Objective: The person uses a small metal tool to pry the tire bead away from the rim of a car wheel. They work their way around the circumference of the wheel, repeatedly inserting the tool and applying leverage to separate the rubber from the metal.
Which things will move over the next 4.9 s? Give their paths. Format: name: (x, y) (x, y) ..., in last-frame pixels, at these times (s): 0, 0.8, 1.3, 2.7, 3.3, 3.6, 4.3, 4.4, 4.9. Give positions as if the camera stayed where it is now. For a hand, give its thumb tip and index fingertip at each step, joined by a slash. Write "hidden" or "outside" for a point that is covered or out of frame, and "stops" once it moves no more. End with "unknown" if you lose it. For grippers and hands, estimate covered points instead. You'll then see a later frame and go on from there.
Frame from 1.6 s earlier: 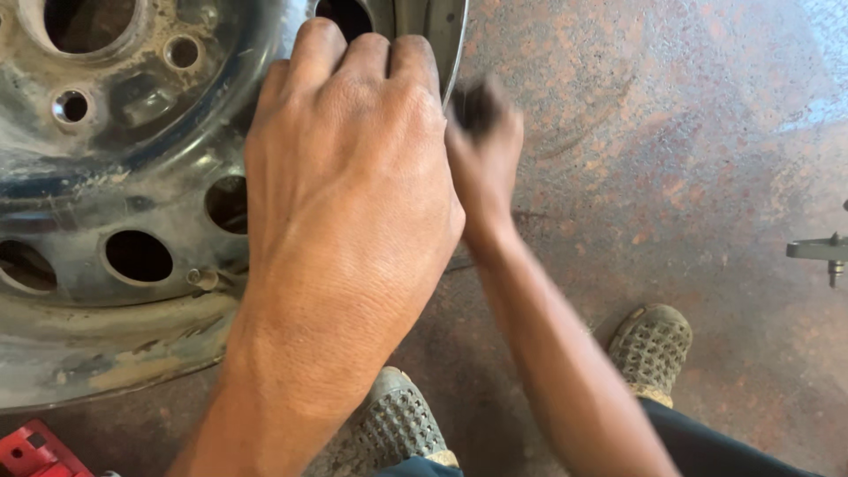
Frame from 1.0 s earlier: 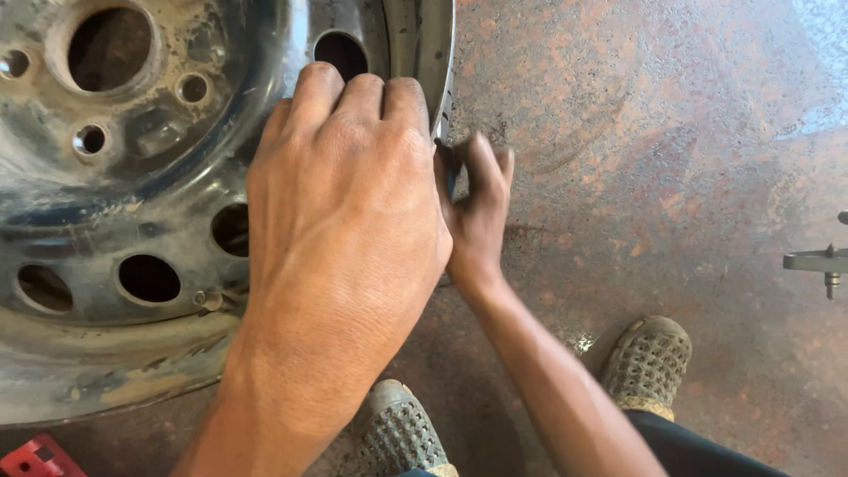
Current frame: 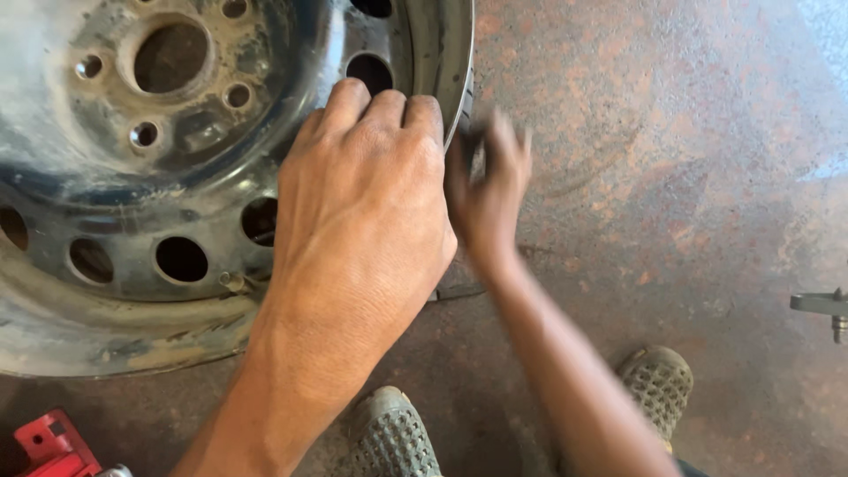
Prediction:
dark steel wheel rim: (186, 113) (161, 101) (153, 96) (132, 81) (154, 60) (163, 68) (173, 77) (169, 64) (173, 43)
small dark piece of sandpaper: (468, 148) (465, 162) (481, 107) (528, 124) (452, 164) (477, 92) (484, 58) (462, 167) (481, 92)
left hand: (419, 171)/(414, 121) (419, 163)/(415, 107) (450, 177)/(384, 120) (445, 152)/(357, 111) (379, 192)/(345, 182) (383, 217)/(351, 202) (424, 157)/(401, 127) (425, 146)/(397, 126) (433, 158)/(400, 141)
right hand: (454, 123)/(460, 115) (451, 134)/(456, 128) (488, 80)/(484, 89) (502, 94)/(505, 110) (449, 122)/(464, 122) (448, 85)/(463, 68) (455, 61)/(466, 45) (441, 135)/(451, 128) (453, 66)/(462, 70)

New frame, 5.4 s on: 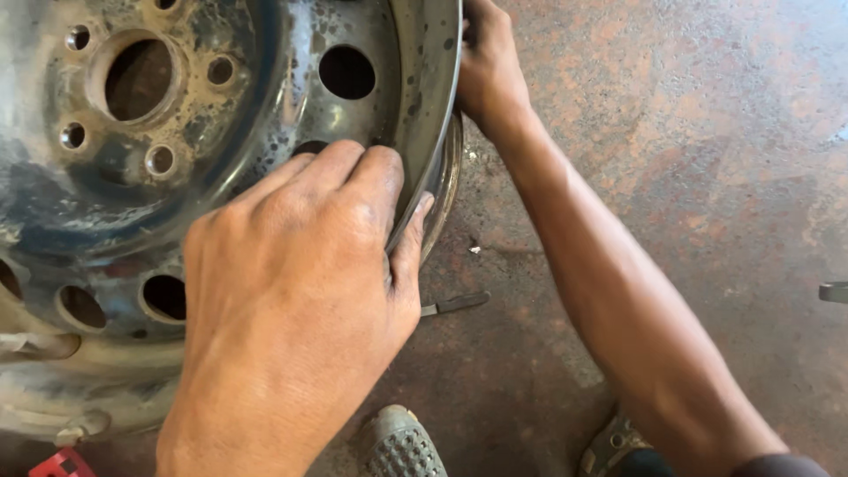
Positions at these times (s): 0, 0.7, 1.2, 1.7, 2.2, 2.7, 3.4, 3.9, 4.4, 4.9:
dark steel wheel rim: (172, 130) (162, 99) (193, 84) (206, 118) (170, 140) (140, 185) (163, 109) (192, 105) (192, 93) (193, 93)
small dark piece of sandpaper: (466, 32) (462, 44) hidden hidden hidden (550, 100) (472, 187) (496, 58) (469, 165) (482, 53)
left hand: (419, 217)/(383, 205) (406, 243)/(377, 220) (413, 219)/(383, 201) (206, 245)/(171, 229) outside (420, 228)/(349, 154) (412, 230)/(395, 174) (413, 243)/(397, 186) (398, 244)/(372, 202) (399, 242)/(375, 207)
right hand: (431, 36)/(437, 9) (430, 43)/(428, 19) (432, 32)/(439, 6) outside (431, 52)/(460, 58) (513, 103)/(518, 118) (450, 149)/(457, 146) (459, 57)/(462, 35) (465, 100)/(473, 106) (456, 59)/(464, 59)

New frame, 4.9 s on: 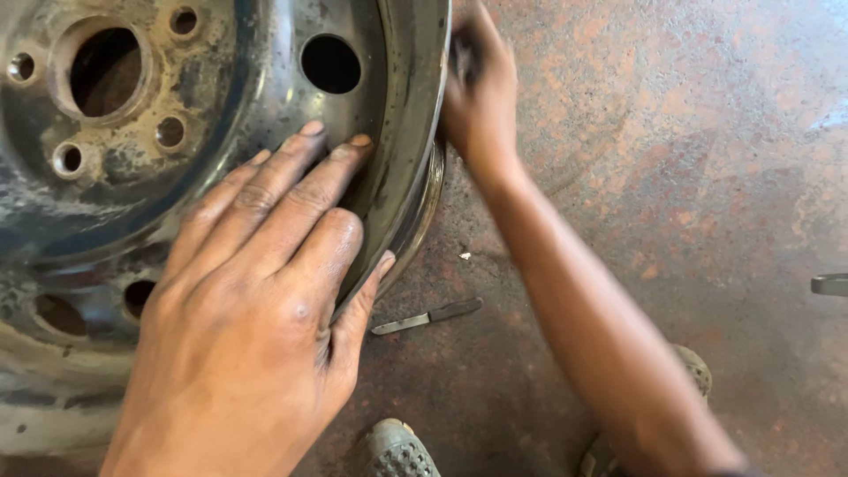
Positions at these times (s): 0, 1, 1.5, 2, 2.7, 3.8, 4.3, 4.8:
dark steel wheel rim: (148, 126) (138, 79) (134, 113) (150, 157) (152, 171) (140, 138) (159, 105) (135, 97)
small dark piece of sandpaper: (460, 60) (455, 53) hidden hidden (478, 122) (453, 117) (448, 126) (443, 135)
left hand: (373, 264)/(348, 229) (371, 263)/(345, 225) (361, 228)/(267, 240) (270, 366)/(188, 322) (478, 202)/(394, 206) (448, 232)/(367, 238) (448, 241)/(365, 241) (440, 239)/(352, 238)
right hand: (434, 66)/(442, 66) (432, 44)/(430, 37) outside outside (453, 100)/(472, 100) (430, 103)/(438, 113) (427, 17)/(431, 8) (440, 117)/(446, 107)

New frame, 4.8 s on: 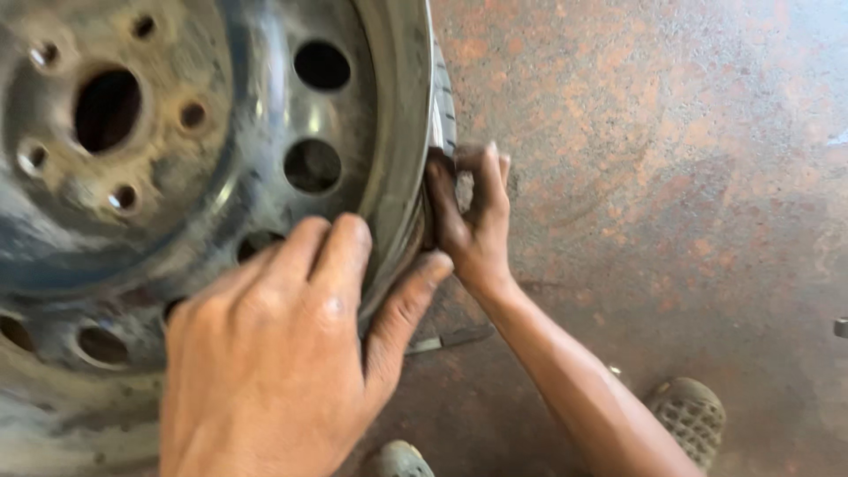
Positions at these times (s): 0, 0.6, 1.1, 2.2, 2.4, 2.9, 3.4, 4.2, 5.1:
dark steel wheel rim: (146, 152) (179, 174) (193, 183) (190, 168) (202, 175) (200, 189) (193, 206) (174, 206) (186, 220)
small dark piece of sandpaper: (441, 166) (448, 130) (455, 188) (464, 79) hidden hidden hidden hidden hidden
left hand: (426, 279)/(345, 273) (404, 175)/(357, 165) (421, 254)/(380, 264) (424, 250)/(380, 253) (418, 242)/(376, 247) (420, 247)/(381, 243) (425, 242)/(388, 232) (439, 184)/(381, 146) (439, 284)/(380, 259)
right hand: (439, 149)/(445, 139) (437, 111)/(447, 112) (446, 172)/(448, 170) (468, 86)/(465, 60) (457, 206)/(446, 167) (478, 211)/(446, 129) (476, 170)/(437, 133) (439, 248)/(424, 191) (480, 182)/(436, 138)

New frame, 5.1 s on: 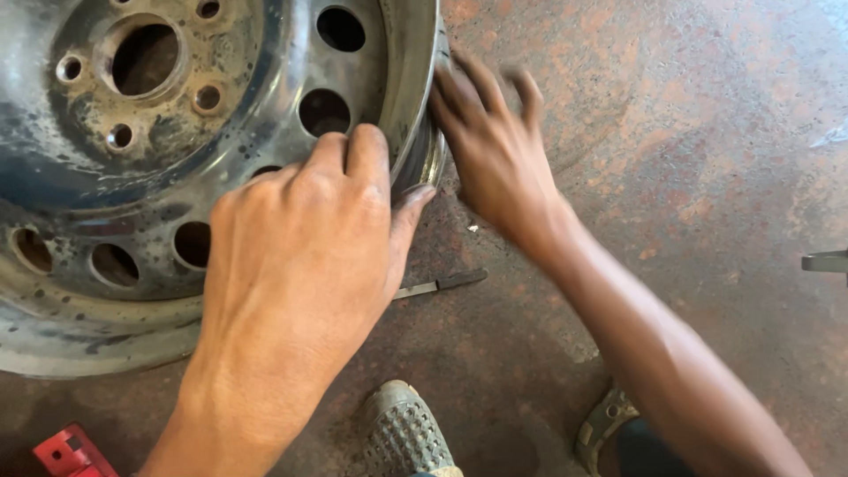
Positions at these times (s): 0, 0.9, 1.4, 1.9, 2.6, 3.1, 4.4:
dark steel wheel rim: (172, 109) (210, 122) (171, 117) (160, 116) (191, 135) (192, 127) (231, 84)
left hand: (418, 198)/(362, 173) (378, 187)/(372, 175) (397, 179)/(359, 139) (401, 70)/(367, 38) (384, 172)/(366, 142) (392, 166)/(362, 121) (363, 125)/(316, 128)
right hand: (465, 132)/(423, 83) (474, 199)/(445, 119) (478, 179)/(423, 103) (446, 192)/(418, 105) (454, 187)/(424, 103) (458, 225)/(432, 149) (446, 231)/(415, 159)

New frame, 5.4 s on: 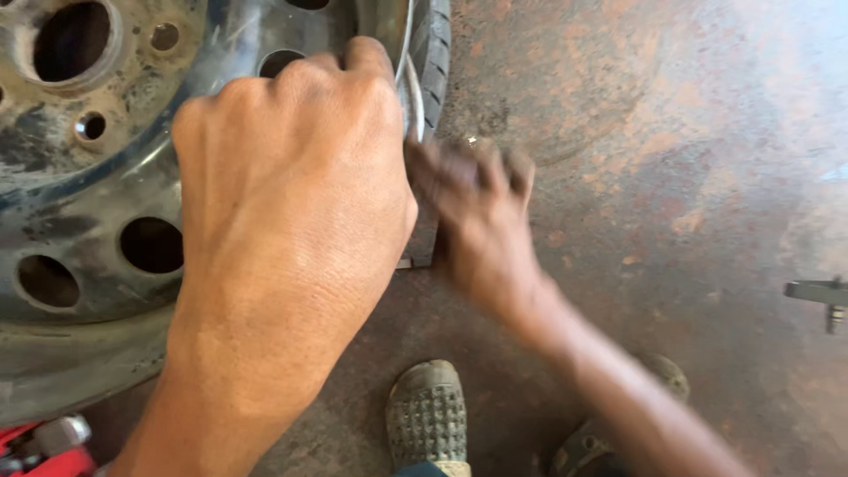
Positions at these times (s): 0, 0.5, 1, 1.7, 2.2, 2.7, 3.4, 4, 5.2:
dark steel wheel rim: (119, 113) (100, 142) (120, 110) (135, 112) (165, 127) (180, 169) (190, 199) (126, 178) (115, 146)
small dark piece of sandpaper: hidden hidden hidden hidden hidden hidden hidden (372, 331) (388, 216)
left hand: (366, 119)/(352, 71) (381, 114)/(363, 84) (412, 89)/(358, 31) (355, 161)/(345, 124) (363, 151)/(325, 141) unknown
right hand: (457, 194)/(409, 142) (417, 237)/(393, 187) (407, 191)/(402, 132) (454, 205)/(408, 128) (404, 276)/(376, 232) (463, 217)/(439, 197) (408, 138)/(391, 115) (434, 112)/(408, 109) (418, 230)/(395, 188)

